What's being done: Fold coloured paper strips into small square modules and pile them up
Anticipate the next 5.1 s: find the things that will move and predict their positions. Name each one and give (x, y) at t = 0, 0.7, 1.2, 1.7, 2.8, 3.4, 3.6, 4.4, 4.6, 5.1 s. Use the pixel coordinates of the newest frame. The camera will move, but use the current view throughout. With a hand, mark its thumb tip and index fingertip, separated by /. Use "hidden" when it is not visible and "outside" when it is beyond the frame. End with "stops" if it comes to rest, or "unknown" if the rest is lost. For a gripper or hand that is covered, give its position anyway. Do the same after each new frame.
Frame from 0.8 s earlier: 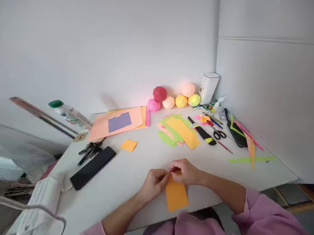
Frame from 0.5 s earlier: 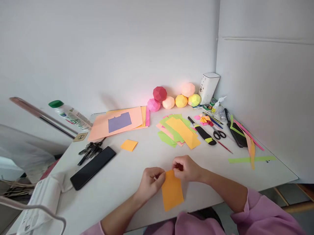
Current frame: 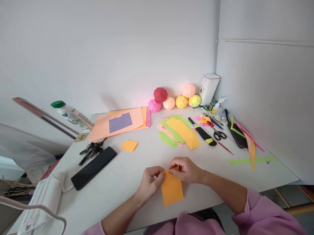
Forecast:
orange paper strip: (172, 187) (176, 178) (165, 167) (164, 170) (164, 160) (161, 172) (164, 173) (160, 167) (161, 167) (168, 173)
left hand: (164, 172)/(165, 180) (159, 170)/(162, 177) (161, 159)/(174, 161) (161, 162)/(169, 157) (162, 160)/(168, 162) (157, 157)/(164, 154) (157, 157)/(165, 153) (154, 155)/(161, 151) (156, 156)/(163, 152) (163, 162)/(175, 163)
right hand: (172, 172)/(171, 171) (176, 165)/(178, 168) (172, 178)/(170, 178) (169, 185)/(169, 186) (176, 165)/(168, 164) (172, 173)/(168, 174) (173, 173)/(164, 169) (168, 177)/(165, 179) (170, 176)/(167, 180) (171, 168)/(169, 171)

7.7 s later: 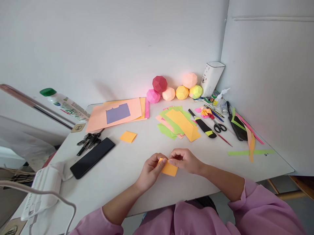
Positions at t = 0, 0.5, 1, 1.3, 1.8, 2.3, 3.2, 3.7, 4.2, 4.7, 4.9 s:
orange paper strip: (168, 168) (164, 162) (165, 162) (165, 162) (165, 162) (165, 162) (168, 167) (171, 158) stops
left hand: (165, 159)/(166, 164) (159, 155)/(160, 160) (159, 155)/(160, 159) (159, 155)/(160, 159) (159, 155)/(160, 159) (159, 155)/(161, 158) (161, 156)/(162, 160) (166, 157)/(163, 163) (164, 157)/(160, 164) (169, 164)/(170, 167) (169, 163)/(169, 169)
right hand: (169, 161)/(171, 163) (170, 161)/(169, 163) (169, 159)/(169, 163) (170, 159)/(169, 163) (170, 159)/(170, 163) (170, 159)/(170, 162) (171, 159)/(171, 163) (174, 154)/(176, 157) stops

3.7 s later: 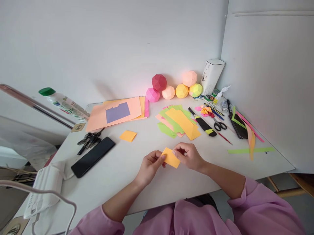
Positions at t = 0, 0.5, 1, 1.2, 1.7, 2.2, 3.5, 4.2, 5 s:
orange paper strip: (171, 157) (170, 157) (170, 156) (169, 156) (169, 154) (172, 171) (170, 167) (172, 169) (170, 154)
left hand: (166, 155)/(164, 162) (164, 156)/(161, 162) (169, 162)/(170, 165) (169, 161)/(169, 168) (170, 161)/(173, 165) (167, 166)/(166, 173) (167, 163)/(168, 167) (164, 165)/(164, 170) (169, 161)/(171, 162)
right hand: (174, 152)/(176, 156) (175, 151)/(176, 155) (176, 152)/(177, 155) (176, 152)/(177, 156) (177, 151)/(178, 154) (171, 163)/(168, 159) (173, 161)/(172, 164) (176, 162)/(177, 163) (173, 160)/(170, 150)

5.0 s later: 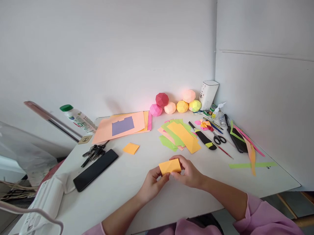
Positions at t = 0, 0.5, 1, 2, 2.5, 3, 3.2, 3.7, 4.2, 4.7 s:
orange paper strip: (170, 167) (170, 169) (164, 164) (172, 172) (175, 178) (172, 185) (167, 170) (129, 147) stops
left hand: (169, 174)/(172, 175) (170, 176)/(171, 182) (165, 171)/(163, 178) (167, 167)/(166, 171) (171, 177)/(165, 186) (169, 180)/(162, 186) (161, 166)/(159, 174) (148, 154)/(148, 153) (159, 161)/(161, 161) (160, 159)/(164, 159)
right hand: (173, 173)/(171, 162) (174, 177)/(170, 162) (177, 164)/(175, 154) (174, 175)/(169, 166) (173, 171)/(171, 166) (177, 172)/(176, 175) (182, 155)/(181, 157) (187, 148)/(188, 145) (190, 147)/(191, 151) (185, 146)/(187, 150)

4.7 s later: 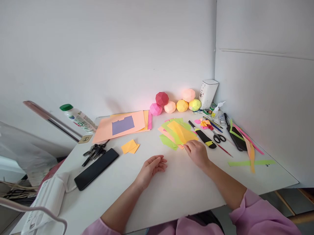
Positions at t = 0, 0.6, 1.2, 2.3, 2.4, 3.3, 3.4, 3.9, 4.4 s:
orange paper strip: (183, 134) (160, 163) (171, 168) (174, 174) (174, 174) (172, 171) stops
left hand: (160, 158)/(164, 158) (159, 157)/(165, 154) (163, 160)/(173, 162) (170, 168)/(175, 167) (170, 169)/(176, 167) (166, 163)/(170, 164) (166, 163)/(169, 164) (164, 162)/(166, 165) (164, 162)/(166, 165)
right hand: (185, 144)/(187, 148) (170, 184)/(170, 187) (171, 170)/(177, 172) (174, 162)/(169, 164) (173, 163)/(169, 163) (173, 162)/(173, 165) (173, 162)/(173, 167) stops

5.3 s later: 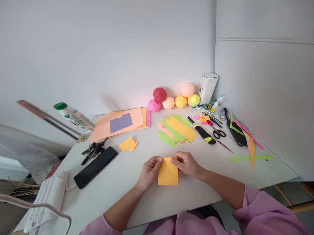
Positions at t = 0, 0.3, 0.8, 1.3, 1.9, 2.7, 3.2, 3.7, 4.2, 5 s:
orange paper strip: (168, 172) (168, 170) (168, 170) (168, 174) (172, 176) (177, 160) (175, 160) (174, 160) (173, 160) (171, 153)
left hand: (162, 159)/(164, 163) (161, 158)/(163, 162) (161, 159)/(163, 162) (164, 161)/(166, 165) (167, 165)/(169, 169) (167, 163)/(166, 170) (168, 163)/(173, 166) (166, 162)/(164, 168) (168, 163)/(174, 173) (160, 157)/(160, 162)
right hand: (171, 160)/(172, 163) (172, 158)/(173, 162) (172, 159)/(173, 162) (171, 162)/(171, 164) (174, 161)/(176, 165) (181, 147)/(184, 152) stops

